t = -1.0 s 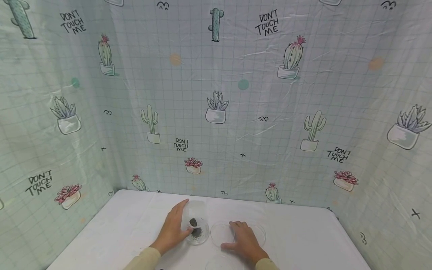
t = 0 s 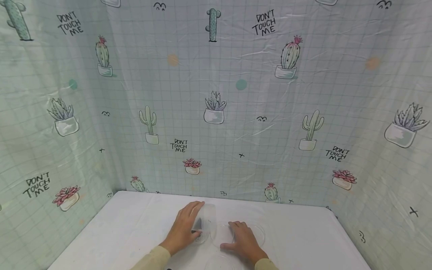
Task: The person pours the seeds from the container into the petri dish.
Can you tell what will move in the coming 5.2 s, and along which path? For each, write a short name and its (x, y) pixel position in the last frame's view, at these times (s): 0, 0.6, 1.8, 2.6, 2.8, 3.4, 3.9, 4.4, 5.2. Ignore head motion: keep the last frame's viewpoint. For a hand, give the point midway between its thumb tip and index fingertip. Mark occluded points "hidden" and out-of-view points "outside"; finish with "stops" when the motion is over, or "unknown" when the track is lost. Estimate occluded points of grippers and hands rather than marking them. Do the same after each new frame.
clear square plastic container: (205, 218) (209, 220) (215, 222) (216, 224) (217, 224) (218, 225) (219, 225) (217, 223) (209, 217)
left hand: (201, 218) (206, 219) (211, 219) (216, 220) (216, 220) (218, 220) (219, 221) (215, 219) (206, 216)

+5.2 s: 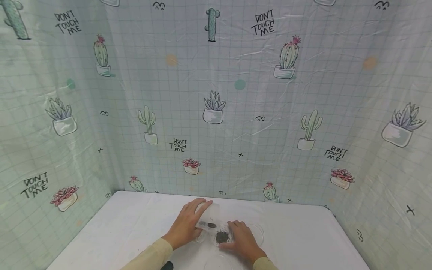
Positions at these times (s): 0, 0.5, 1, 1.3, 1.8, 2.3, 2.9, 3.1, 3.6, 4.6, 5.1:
clear square plastic container: (209, 217) (201, 214) (194, 212) (190, 212) (182, 213) (176, 213) (174, 216) (173, 218) (172, 219) stops
left hand: (205, 216) (197, 214) (189, 213) (187, 213) (179, 214) (173, 213) (170, 216) (169, 217) (172, 216) (194, 229) (203, 241)

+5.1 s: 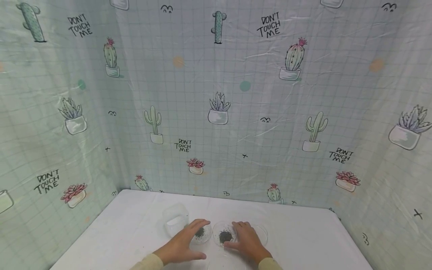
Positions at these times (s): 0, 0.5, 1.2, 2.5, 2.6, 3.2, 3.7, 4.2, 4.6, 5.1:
clear round petri dish lid: (221, 264) (221, 264) (220, 262) (217, 255) (216, 251) (220, 238) (223, 236) stops
left hand: (207, 240) (218, 261) (223, 268) (219, 255) (218, 249) (220, 238) (221, 236) (224, 236) (226, 236) (228, 237)
right hand: (227, 236) (226, 235) (226, 235) (227, 235) (227, 235) (229, 234) (235, 232) (243, 233) (249, 234) (255, 237)

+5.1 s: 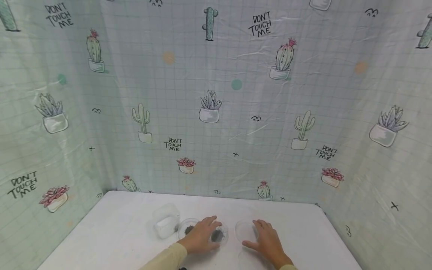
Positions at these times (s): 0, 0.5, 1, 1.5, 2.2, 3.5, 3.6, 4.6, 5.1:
left hand: (219, 235) (221, 236) (221, 236) (215, 229) (207, 223) (179, 215) (178, 215) (161, 217) (160, 214)

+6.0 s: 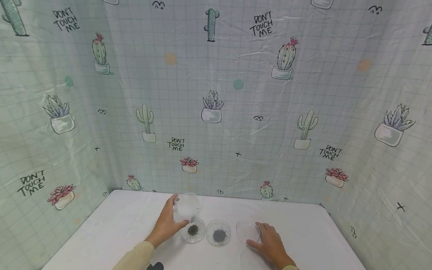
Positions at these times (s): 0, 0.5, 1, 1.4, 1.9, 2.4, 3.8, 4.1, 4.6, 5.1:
clear square plastic container: (187, 208) (199, 207) (210, 208) (215, 210) (220, 212) (226, 213) (239, 218) (241, 219) (244, 221) (246, 222)
left hand: (181, 208) (194, 208) (204, 209) (211, 210) (216, 211) (220, 213) (238, 217) (241, 216) (246, 219) (248, 220)

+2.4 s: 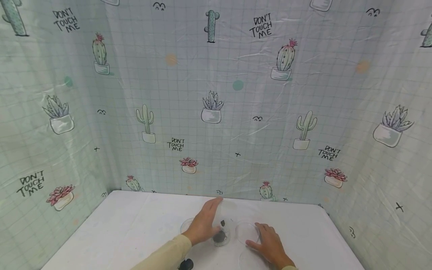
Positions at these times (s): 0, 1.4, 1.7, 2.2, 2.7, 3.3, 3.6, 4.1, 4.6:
clear square plastic container: (225, 214) (239, 218) (241, 220) (244, 222) (245, 222) (242, 219) (236, 217) (225, 213) (217, 214)
left hand: (220, 214) (237, 218) (241, 217) (246, 220) (248, 220) (243, 215) (237, 212) (228, 211) (219, 213)

